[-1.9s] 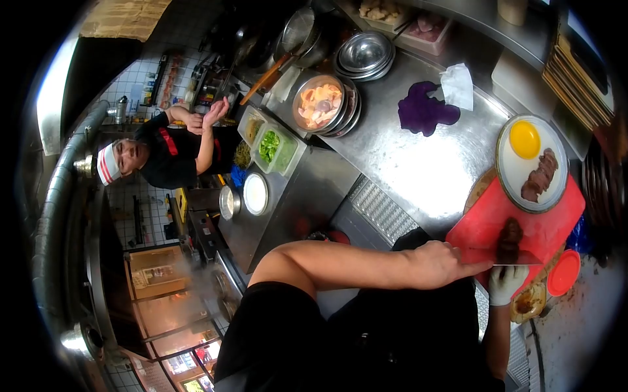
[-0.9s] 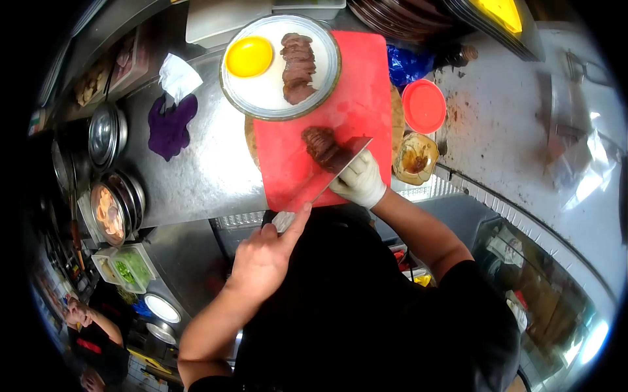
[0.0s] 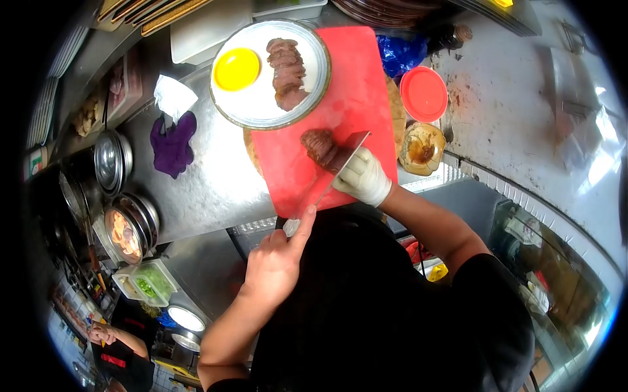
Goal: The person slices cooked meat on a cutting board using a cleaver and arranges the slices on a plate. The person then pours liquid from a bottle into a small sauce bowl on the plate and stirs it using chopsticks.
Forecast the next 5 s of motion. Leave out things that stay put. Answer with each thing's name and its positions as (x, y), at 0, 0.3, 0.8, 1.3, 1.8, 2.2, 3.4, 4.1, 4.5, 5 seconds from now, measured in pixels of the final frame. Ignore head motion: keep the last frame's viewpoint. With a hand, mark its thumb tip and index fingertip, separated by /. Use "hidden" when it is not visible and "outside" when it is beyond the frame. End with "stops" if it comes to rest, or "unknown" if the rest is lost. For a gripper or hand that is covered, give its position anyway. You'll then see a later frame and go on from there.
cleaver with wooden handle: (326, 180) (325, 180) (332, 161) (333, 157) (329, 181) (331, 174) (336, 157) (333, 180) (332, 179) (340, 165)
left hand: (283, 249)/(310, 206) (283, 247)/(310, 203) (289, 231)/(314, 186) (293, 219)/(318, 180) (284, 252)/(311, 213) (286, 247)/(315, 204) (297, 217)/(322, 178) (289, 252)/(316, 212) (287, 252)/(316, 210) (296, 235)/(322, 192)

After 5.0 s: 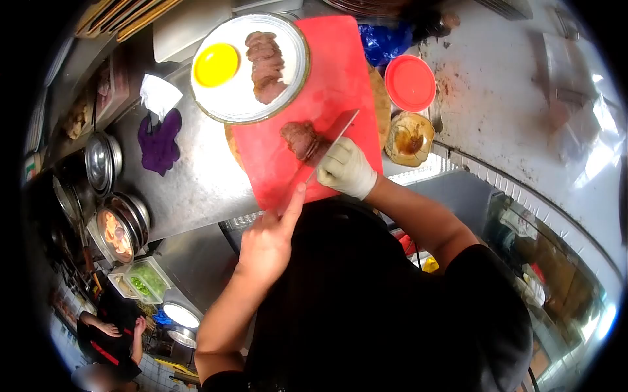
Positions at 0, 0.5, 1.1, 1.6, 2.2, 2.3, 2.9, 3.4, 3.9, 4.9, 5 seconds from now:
cleaver with wooden handle: (318, 157) (307, 168) (314, 152) (314, 170) (313, 170) (312, 169) (314, 161) (312, 157) (317, 165) (316, 163) (311, 170)
left hand: (276, 229)/(299, 186) (268, 236)/(291, 193) (276, 214)/(298, 172) (272, 244)/(297, 203) (273, 246)/(297, 203) (273, 246)/(297, 203) (274, 235)/(298, 191) (272, 226)/(295, 183) (275, 241)/(299, 199) (275, 236)/(300, 192) (271, 242)/(296, 198)

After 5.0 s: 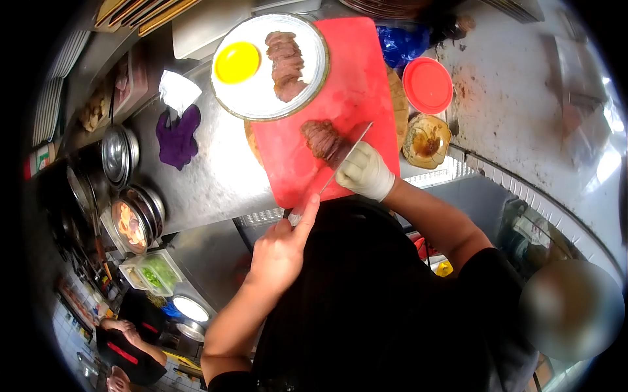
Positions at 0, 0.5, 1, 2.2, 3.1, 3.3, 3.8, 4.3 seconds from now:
cleaver with wooden handle: (330, 168) (334, 154) (333, 157) (336, 165) (335, 158) (329, 166) (336, 163) (333, 175)
left hand: (287, 237)/(314, 194) (292, 223)/(317, 181) (293, 225)/(316, 185) (295, 239)/(320, 197) (294, 227)/(319, 184) (290, 232)/(313, 189) (294, 235)/(317, 195) (289, 250)/(315, 208)

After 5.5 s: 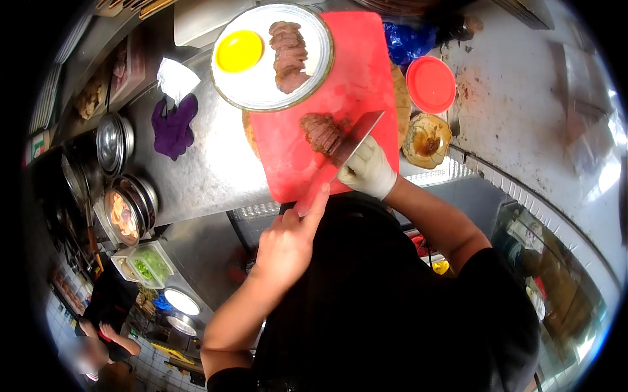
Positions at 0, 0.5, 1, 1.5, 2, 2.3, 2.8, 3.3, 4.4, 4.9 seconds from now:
cleaver with wooden handle: (341, 157) (333, 162) (335, 152) (330, 157) (305, 175) (300, 173) (226, 178) (216, 144) (230, 158) (230, 158)
bunch of cooked meat slices: (322, 132) (322, 132) (322, 132) (322, 132) (322, 132) (322, 132) (322, 132) (322, 132) (325, 134) (334, 146)
chunk of cooked meat: hidden hidden hidden hidden (347, 156) (368, 163) (437, 147) (435, 145) (440, 151) (440, 151)
left hand: (293, 233)/(321, 186) (290, 234)/(316, 189) (291, 223)/(317, 179) (288, 217)/(307, 178) (259, 233)/(278, 200) (252, 229)/(270, 201) (234, 240)/(222, 224) (233, 178)/(214, 166) (334, 151)/(314, 101) (350, 166)/(327, 117)
right hand: (345, 161)/(346, 161) (344, 164)/(340, 162) (343, 162)/(340, 160) (343, 165)/(342, 163) (338, 165)/(353, 139) (362, 174)/(383, 150) (433, 148)/(443, 140) (433, 150)/(446, 135) (398, 156)/(402, 136) (392, 147)/(375, 141)

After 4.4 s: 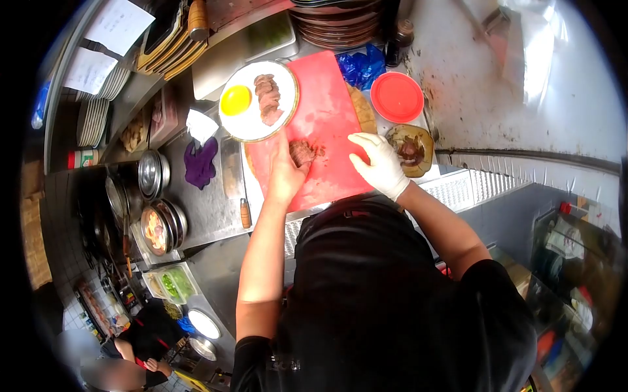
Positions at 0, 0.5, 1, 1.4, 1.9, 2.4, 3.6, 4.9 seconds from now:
bunch of cooked meat slices: (302, 153) (300, 156) (317, 172) (307, 163) (309, 161) (310, 157) (311, 162) (309, 150)
left hand: (307, 164)/(283, 126) (309, 167)/(281, 131) (314, 187)/(306, 164) (302, 175)/(299, 163) (307, 183)/(299, 169) (308, 176)/(294, 154) (311, 179)/(296, 157) (310, 158)/(301, 138)
right hand: (355, 156)/(353, 138) (344, 147)/(336, 149) (326, 154)/(312, 154) (314, 155)/(299, 153) (311, 163)/(302, 151) (314, 170)/(305, 143) (317, 148)/(307, 144) (326, 163)/(316, 154)

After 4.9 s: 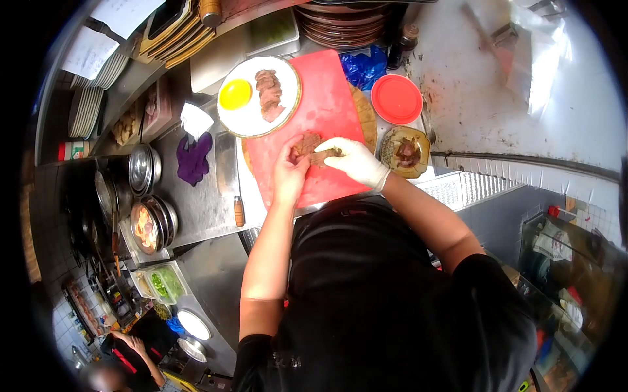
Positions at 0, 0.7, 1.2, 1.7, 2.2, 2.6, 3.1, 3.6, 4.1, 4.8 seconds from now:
bunch of cooked meat slices: (310, 148) (269, 152) (307, 146) (306, 148) (301, 148) (300, 146) (299, 146) (301, 150) stops
left hand: (311, 156)/(302, 136) (273, 160)/(260, 145) (306, 153)/(299, 132) (293, 157)/(296, 132) (302, 168)/(279, 136) (306, 163)/(283, 129) (305, 165)/(279, 130) (297, 180)/(273, 142) (306, 165)/(286, 131) (295, 162)/(277, 132)
right hand: (327, 162)/(318, 152) (327, 155)/(317, 143) (325, 161)/(318, 149) (317, 156)/(319, 141) (317, 161)/(317, 141) (317, 161)/(317, 122) (314, 161)/(312, 121) (317, 162)/(315, 123) (311, 151)/(308, 123) (310, 135)/(291, 116)

